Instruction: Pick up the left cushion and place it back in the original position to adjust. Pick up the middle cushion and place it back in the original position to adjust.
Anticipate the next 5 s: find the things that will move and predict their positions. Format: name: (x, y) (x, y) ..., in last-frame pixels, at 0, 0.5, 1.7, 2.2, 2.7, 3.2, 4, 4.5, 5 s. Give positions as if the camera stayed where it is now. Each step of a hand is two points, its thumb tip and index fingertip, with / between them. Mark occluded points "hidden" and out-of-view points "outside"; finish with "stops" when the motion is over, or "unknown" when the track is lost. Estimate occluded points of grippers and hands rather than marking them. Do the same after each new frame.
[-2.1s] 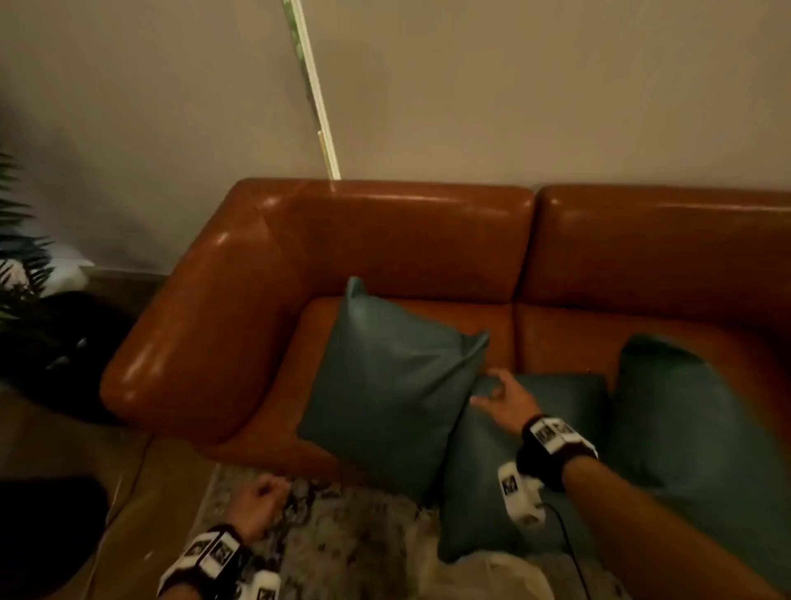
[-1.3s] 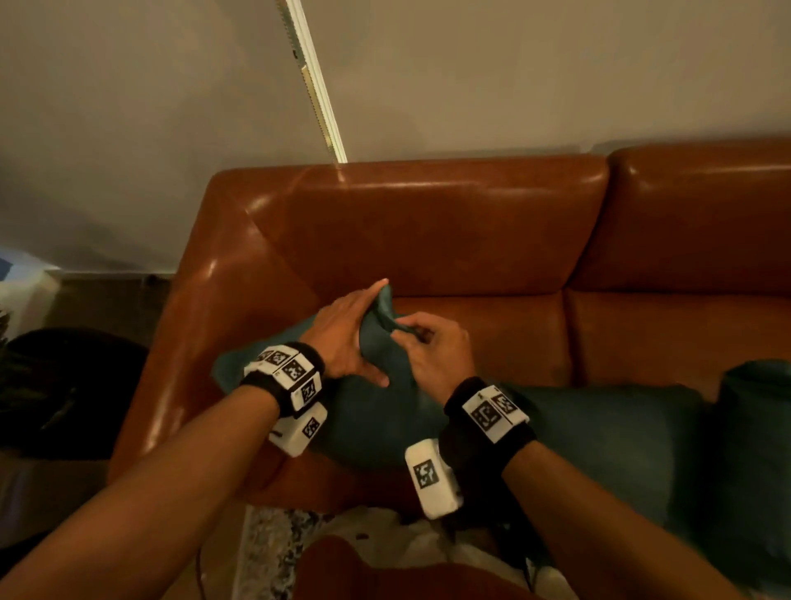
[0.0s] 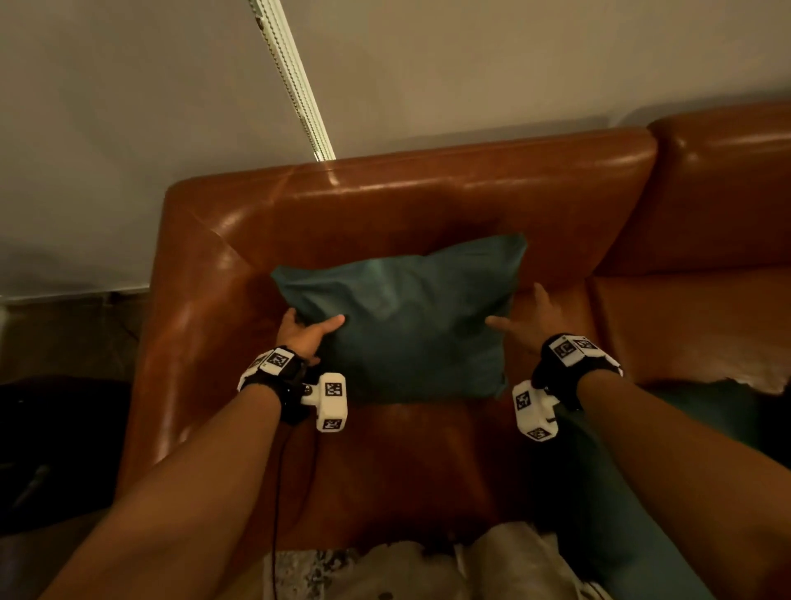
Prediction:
teal square cushion: (405, 322) (406, 317) (401, 289) (400, 312) stops
teal square cushion: (649, 485) (649, 485) (649, 485) (649, 485) (649, 485) (619, 406) (670, 316) (693, 262) (705, 255)
left hand: (343, 316)/(311, 306) (353, 310)/(298, 318) (369, 324)/(310, 299) (366, 357)/(308, 334) (499, 424)/(477, 412) (644, 452)/(559, 372) (752, 282)/(730, 230) (661, 305)/(580, 315) (649, 296)/(604, 292)
right hand: (490, 320)/(539, 284) (468, 340)/(500, 294) (443, 326)/(507, 281) (486, 372)/(530, 319) (597, 454)/(595, 423) (712, 345)/(701, 338) (728, 290)/(716, 261) outside outside

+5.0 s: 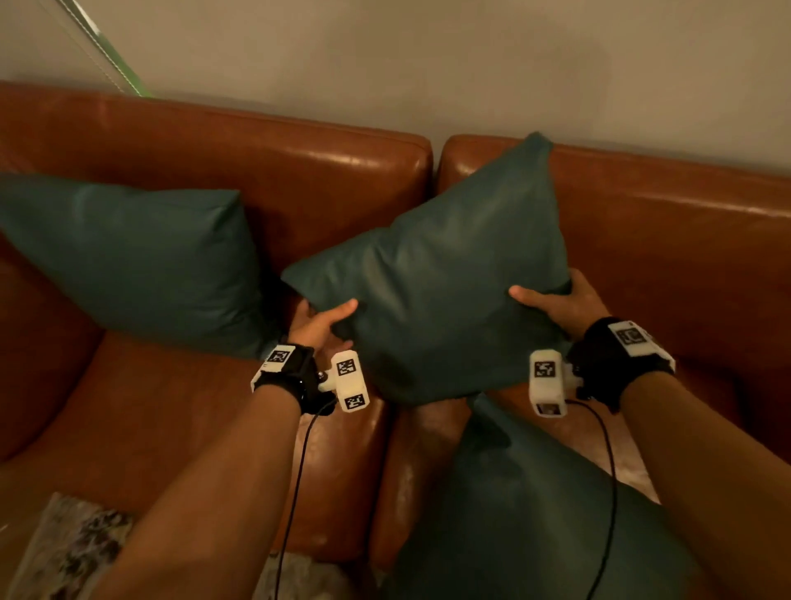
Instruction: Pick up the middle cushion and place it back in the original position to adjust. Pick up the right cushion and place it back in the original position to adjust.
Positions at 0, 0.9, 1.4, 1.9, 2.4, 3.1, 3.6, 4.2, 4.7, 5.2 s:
teal square cushion: (445, 285) (417, 295) (399, 282) (386, 289) stops
teal square cushion: (531, 513) (531, 513) (531, 513) (499, 530) (510, 475) (627, 487) (690, 424) (701, 367) (655, 348) (651, 336)
left hand: (355, 306)/(334, 294) (335, 315)/(298, 278) (325, 309)/(300, 278) (340, 330)/(318, 325) (431, 482)/(412, 403) (531, 462)/(564, 366) (604, 435)/(494, 353) (634, 374)/(578, 329) (594, 380)/(537, 325) (597, 368)/(530, 319)
right hand: (509, 289)/(547, 274) (463, 346)/(515, 310) (435, 326)/(485, 304) (488, 431)/(504, 416) (531, 355)/(539, 366) (518, 513)/(562, 386) (789, 443)/outside (789, 412)/outside (740, 419)/(742, 373) (720, 387)/(754, 354)

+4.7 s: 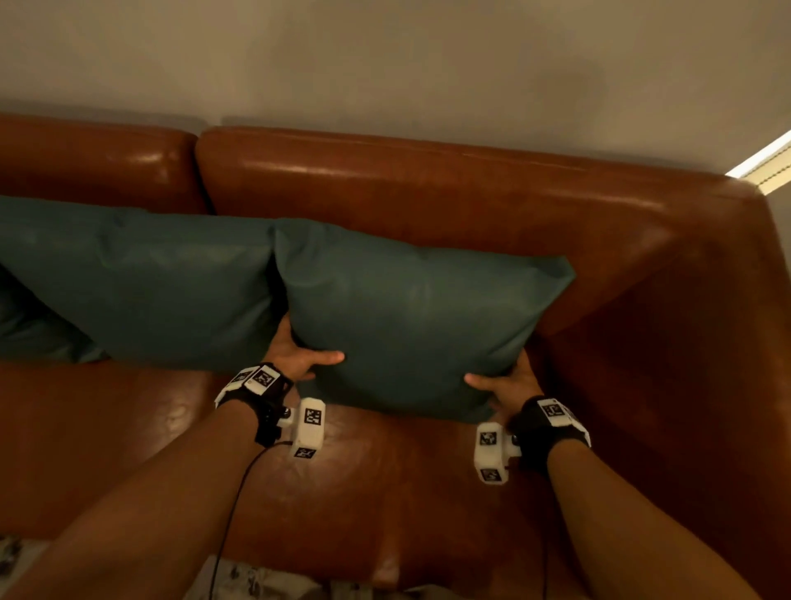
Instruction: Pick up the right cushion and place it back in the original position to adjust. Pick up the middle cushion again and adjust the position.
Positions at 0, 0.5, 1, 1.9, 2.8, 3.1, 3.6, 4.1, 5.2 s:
teal square cushion: (161, 287) (161, 287) (161, 287) (161, 287) (161, 287) (161, 287) (169, 284) (185, 279) (202, 282)
teal square cushion: (410, 322) (416, 309) (418, 314) (477, 314) (483, 325) stops
left hand: (343, 356)/(306, 308) (351, 345)/(304, 303) (361, 352)/(322, 317) (413, 354)/(374, 320) (370, 368)/(339, 343) (237, 392)/(234, 385) (87, 346)/(61, 325) (94, 294)/(78, 276) (116, 285)/(88, 288)
right hand: (458, 380)/(495, 338) (458, 353)/(509, 319) (474, 373)/(510, 326) (530, 373)/(574, 355) (451, 412)/(469, 416) (322, 420)/(355, 410) (211, 353)/(276, 318) (220, 316)/(285, 278) (245, 315)/(326, 308)

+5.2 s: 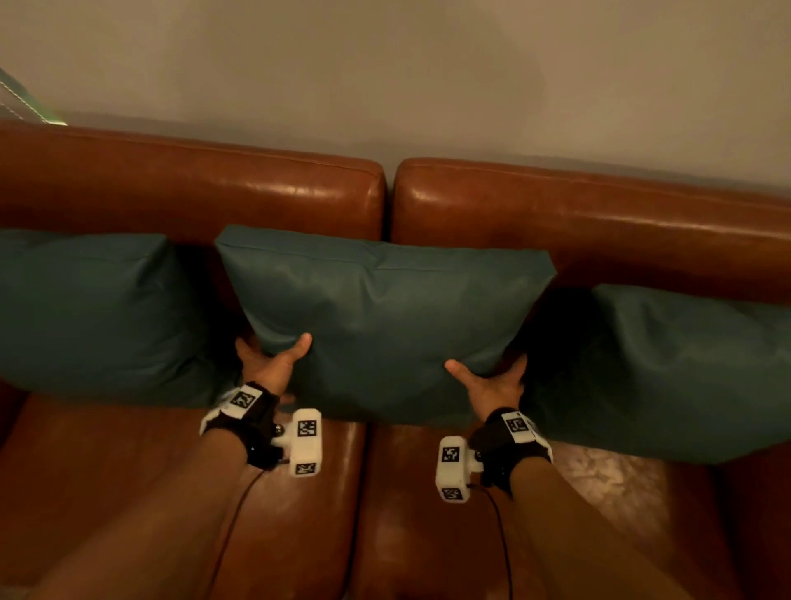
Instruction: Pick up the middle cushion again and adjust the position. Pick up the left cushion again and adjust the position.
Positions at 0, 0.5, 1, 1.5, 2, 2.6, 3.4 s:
teal square cushion: (101, 315) (101, 315) (101, 315) (101, 315) (105, 296) (99, 303) (89, 306)
left hand: (309, 332)/(256, 331) (310, 333)/(306, 339) (237, 377)/(246, 389) (3, 379)/outside (25, 333)/outside (13, 342)/outside outside
right hand: (449, 364)/(517, 353) (445, 357)/(479, 366) (288, 440)/(322, 436) (71, 384)/(183, 338) (108, 322)/(217, 311) (96, 338)/(186, 319) (67, 342)/(183, 322)

